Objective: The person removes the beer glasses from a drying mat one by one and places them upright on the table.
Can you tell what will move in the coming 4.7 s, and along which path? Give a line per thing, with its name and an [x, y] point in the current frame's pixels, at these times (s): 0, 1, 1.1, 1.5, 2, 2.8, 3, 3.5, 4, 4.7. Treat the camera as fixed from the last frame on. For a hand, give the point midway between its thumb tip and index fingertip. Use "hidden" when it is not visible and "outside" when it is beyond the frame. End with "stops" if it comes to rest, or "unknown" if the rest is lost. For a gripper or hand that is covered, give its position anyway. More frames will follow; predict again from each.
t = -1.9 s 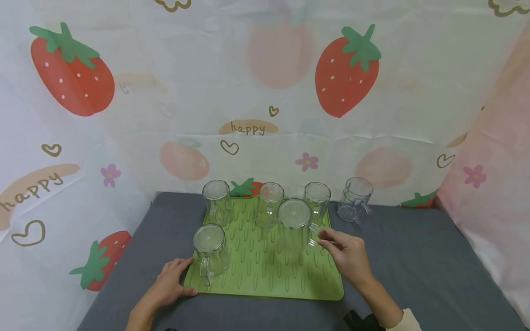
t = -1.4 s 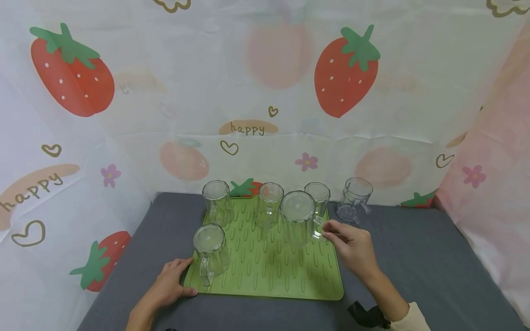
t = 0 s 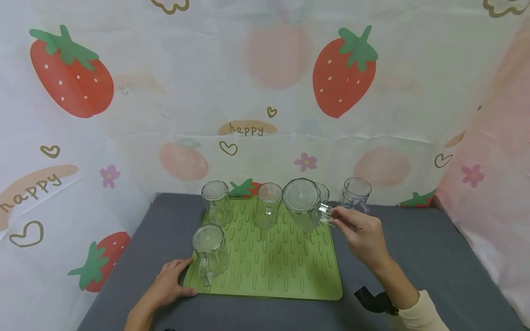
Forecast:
clear beer glass with handle: [303, 204] [300, 203] [300, 203] [299, 203] [299, 204] [298, 204] [298, 204] [297, 204] [295, 205] [291, 206]
left hand: [198, 268] [198, 268] [198, 268] [198, 268] [197, 268] [188, 227] [188, 211] [209, 189] [236, 181] [268, 184]
right hand: [323, 214] [322, 212] [321, 212] [323, 212] [321, 212] [319, 214] [318, 214] [317, 213] [315, 214] [312, 216]

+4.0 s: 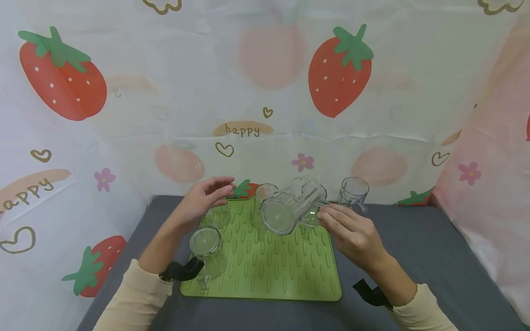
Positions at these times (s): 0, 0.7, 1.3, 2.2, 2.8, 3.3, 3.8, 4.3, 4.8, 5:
clear beer glass with handle: [291, 206] [288, 207] [286, 209] [284, 209] [281, 207] [277, 203] [275, 201] [276, 205] [277, 209] [279, 212]
left hand: [233, 182] [265, 185] [279, 190] [275, 190] [271, 190] [269, 191] [265, 191] [263, 194] [265, 197] [268, 200]

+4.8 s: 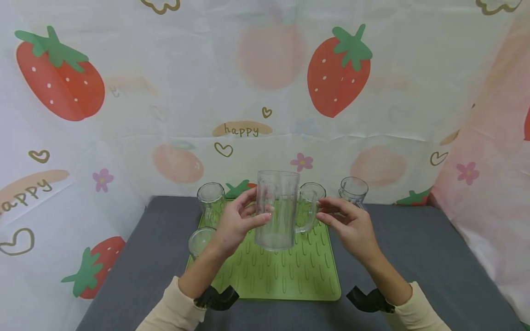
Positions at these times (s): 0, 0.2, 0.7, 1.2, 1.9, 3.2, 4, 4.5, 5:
clear beer glass with handle: [277, 210] [278, 212] [282, 216] [283, 219] [284, 219] [284, 218] [305, 197] [321, 183] [334, 174]
left hand: [264, 198] [267, 200] [269, 206] [269, 209] [268, 210] [271, 210] [247, 210] [219, 212] [198, 216]
right hand: [312, 207] [313, 206] [310, 207] [309, 210] [309, 212] [311, 210] [330, 196] [343, 185] [355, 180]

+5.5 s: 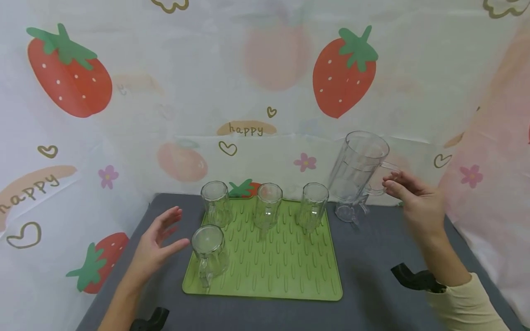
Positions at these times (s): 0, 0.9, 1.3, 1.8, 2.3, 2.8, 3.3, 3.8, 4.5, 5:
clear beer glass with handle: [357, 168] [383, 162] [391, 163] [396, 168] [404, 174] [400, 185] [393, 192] [387, 199] [380, 202] [378, 203]
left hand: [187, 221] [190, 239] [193, 245] [196, 252] [198, 257] [200, 261] [197, 264] stops
right hand: [375, 176] [397, 173] [402, 175] [404, 181] [409, 186] [404, 195] [398, 200] [390, 207] [380, 212] [376, 214]

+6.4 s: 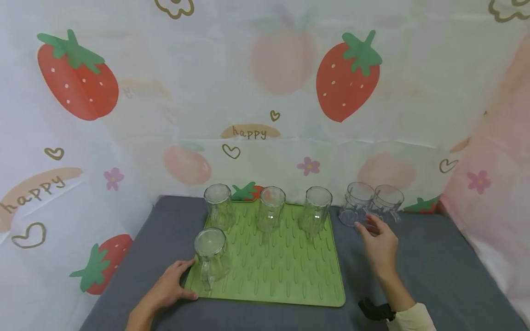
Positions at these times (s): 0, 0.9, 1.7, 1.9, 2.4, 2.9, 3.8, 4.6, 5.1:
clear beer glass with handle: [213, 254] [213, 254] [213, 254] [213, 254] [214, 254] [216, 253] [222, 248] [223, 248] [232, 242]
right hand: [352, 215] [252, 236] [211, 265] [205, 273] [202, 275] [219, 272] [237, 256] [242, 247] [251, 242]

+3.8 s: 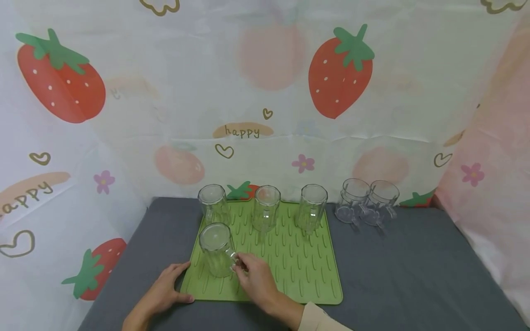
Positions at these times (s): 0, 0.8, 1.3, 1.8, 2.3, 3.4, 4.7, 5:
clear beer glass with handle: [218, 249] [219, 248] [228, 242] [239, 237] [248, 229] [274, 214] [298, 223] [298, 223]
right hand: [232, 257] [238, 248] [247, 242] [257, 237] [266, 231] [293, 220] [316, 228] [316, 228]

